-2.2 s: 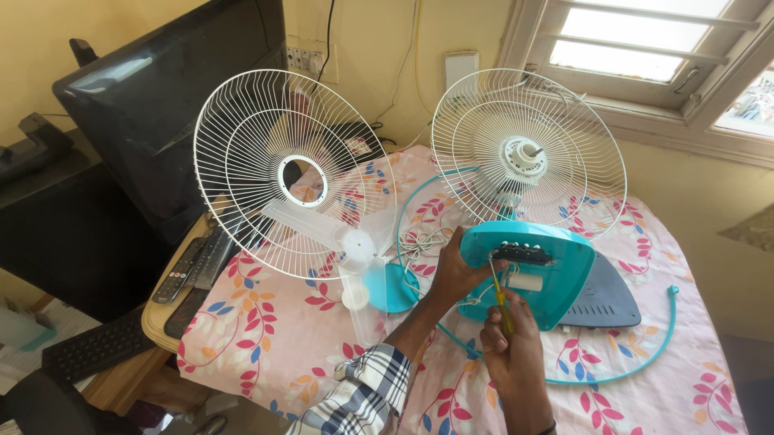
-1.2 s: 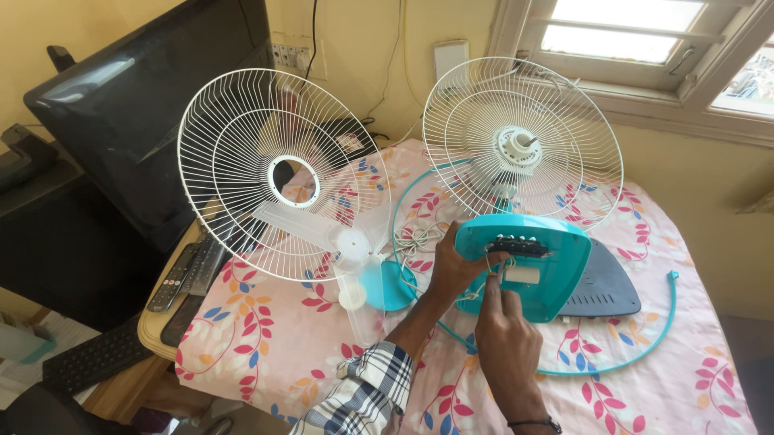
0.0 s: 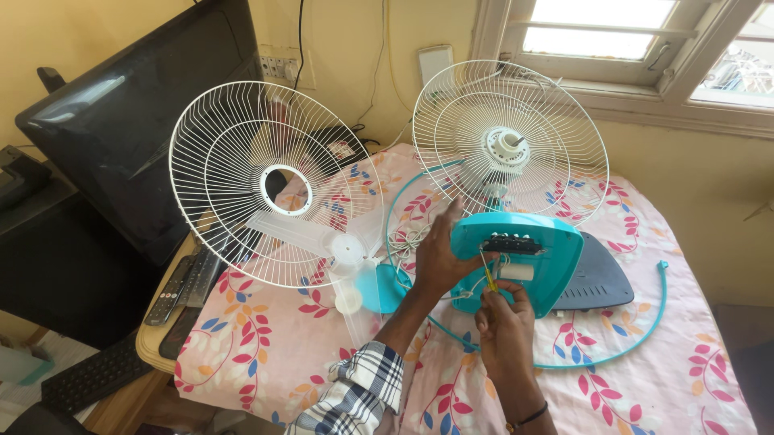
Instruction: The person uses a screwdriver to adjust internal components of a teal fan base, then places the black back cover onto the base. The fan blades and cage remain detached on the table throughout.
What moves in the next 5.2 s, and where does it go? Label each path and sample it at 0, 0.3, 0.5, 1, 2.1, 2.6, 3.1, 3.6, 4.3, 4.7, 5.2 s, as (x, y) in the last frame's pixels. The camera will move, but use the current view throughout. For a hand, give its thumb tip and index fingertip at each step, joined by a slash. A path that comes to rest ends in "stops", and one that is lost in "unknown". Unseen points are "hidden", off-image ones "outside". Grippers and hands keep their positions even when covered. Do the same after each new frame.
yellow-handled screwdriver: (491, 283) (496, 285) (497, 285) (482, 269) (491, 282) (485, 268) (484, 277) (483, 279) (493, 285) (490, 286) (488, 277)
left hand: (497, 256)/(458, 198) (495, 261)/(496, 206) (503, 258)/(501, 211) (496, 256)/(490, 212) (497, 259)/(493, 209) (491, 253)/(489, 216) (489, 249)/(486, 213) (465, 238)/(490, 212) (471, 247)/(492, 211) stops
right hand: (492, 291)/(496, 284) (491, 286)/(496, 282) (494, 286)/(499, 271) (484, 286)/(484, 273) (487, 287)/(491, 280) (489, 290)/(491, 266) (485, 277)/(487, 269) (489, 281)/(481, 275) (486, 289)/(492, 280) (491, 304)/(487, 266) (489, 279)/(487, 263)

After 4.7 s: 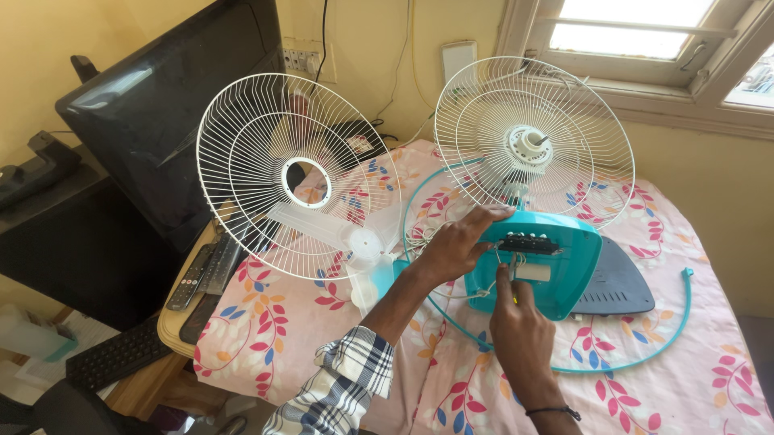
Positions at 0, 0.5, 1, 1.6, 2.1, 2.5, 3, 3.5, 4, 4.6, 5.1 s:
yellow-handled screwdriver: (508, 285) (506, 277) (503, 279) (508, 277) (504, 271) (505, 276) (503, 275) (508, 275) (502, 267) (505, 278) (504, 278)
right hand: (508, 303)/(505, 265) (507, 278)/(505, 263) (517, 280)/(502, 273) (505, 279)/(515, 270) (505, 290)/(507, 275) (505, 275)/(505, 273) (520, 277)/(506, 276) (508, 282)/(513, 270) (500, 285)/(502, 274) (520, 275)/(504, 265) (508, 283)/(505, 276)

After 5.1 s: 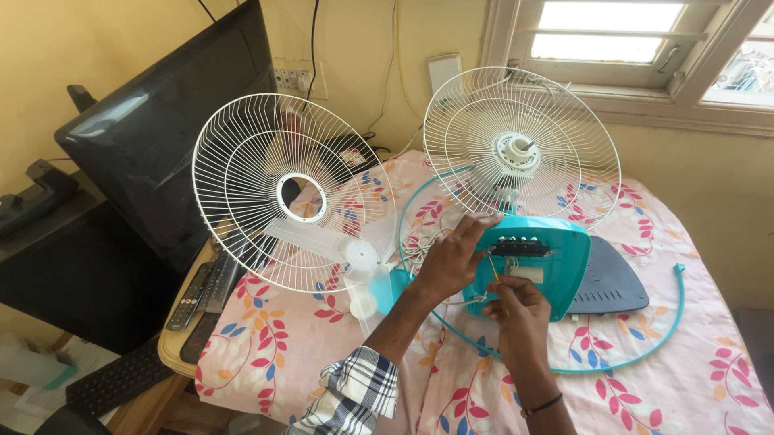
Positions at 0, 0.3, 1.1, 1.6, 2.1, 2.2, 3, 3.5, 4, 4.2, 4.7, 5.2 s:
yellow-handled screwdriver: (497, 280) (495, 267) (498, 286) (502, 288) (496, 270) (503, 281) (499, 298) (496, 273) (494, 284) (495, 288) (498, 270) (495, 271)
left hand: (484, 252)/(499, 215) (485, 252)/(500, 214) (487, 254)/(502, 216) (486, 253)/(501, 216) (484, 252)/(499, 216) (483, 253)/(499, 216) (479, 247)/(502, 217) (474, 251)/(499, 216) stops

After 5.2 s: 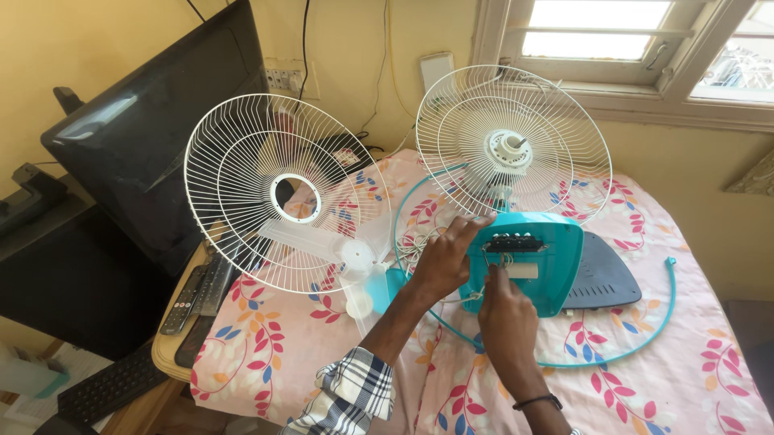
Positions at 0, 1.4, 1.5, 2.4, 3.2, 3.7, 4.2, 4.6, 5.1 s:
yellow-handled screwdriver: (489, 267) (495, 278) (499, 278) (489, 271) (491, 266) (491, 271) (490, 287) (496, 280) (488, 264)
left hand: (463, 248)/(492, 212) (509, 246)/(506, 213) (509, 246)/(504, 221) (504, 245)/(496, 222) stops
right hand: (489, 280)/(492, 268) (491, 281)/(493, 274) (495, 277)/(500, 262) (495, 274)/(480, 261) (491, 280)/(495, 277) (493, 272)/(488, 275) (498, 281)/(490, 284) (492, 285)/(498, 272) (492, 292)/(491, 263)

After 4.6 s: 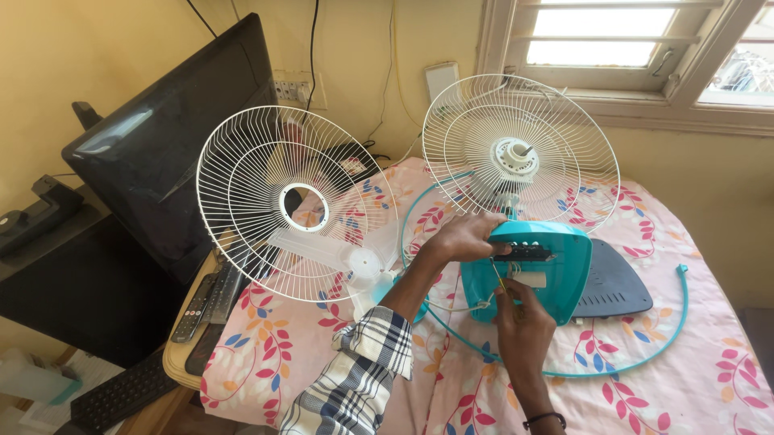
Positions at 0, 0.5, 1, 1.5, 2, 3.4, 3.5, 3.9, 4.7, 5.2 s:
yellow-handled screwdriver: (503, 288) (494, 271) (499, 279) (499, 295) (505, 290) (499, 282) (501, 283) (497, 272) (495, 291) (495, 273)
right hand: (499, 292)/(504, 280) (498, 299)/(497, 270) (501, 282)/(492, 271) (513, 282)/(496, 286) (498, 286)/(505, 272) (504, 289)/(500, 285) (504, 287)/(506, 280) (495, 289)/(500, 284) stops

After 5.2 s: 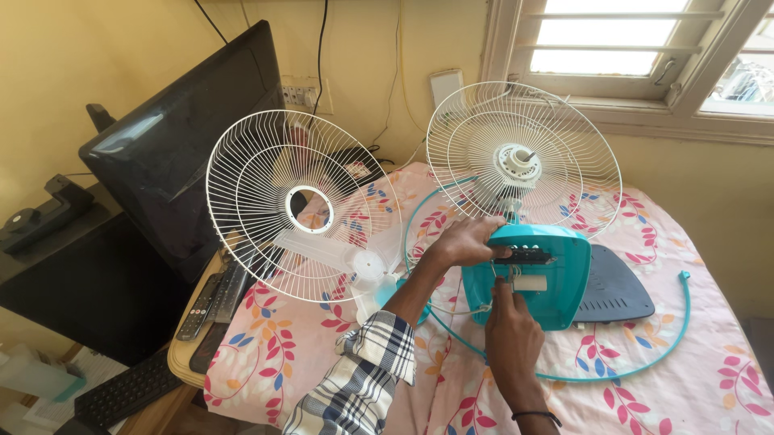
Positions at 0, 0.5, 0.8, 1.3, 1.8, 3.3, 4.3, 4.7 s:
yellow-handled screwdriver: (496, 275) (498, 272) (501, 279) (498, 284) (507, 290) (499, 269) (515, 300) (563, 321)
left hand: (509, 255)/(505, 236) (511, 253)/(506, 227) (510, 254)/(507, 229) (513, 255)/(509, 231) (514, 257)/(506, 238) (514, 251)/(510, 225) (506, 253)/(506, 220) (498, 254)/(483, 234)
right hand: (496, 294)/(499, 280) (501, 305)/(501, 277) (499, 285)/(498, 273) (510, 287)/(497, 278) (502, 291)/(511, 277) (505, 290)/(504, 280) (509, 310)/(512, 297) (557, 328)/(564, 307)

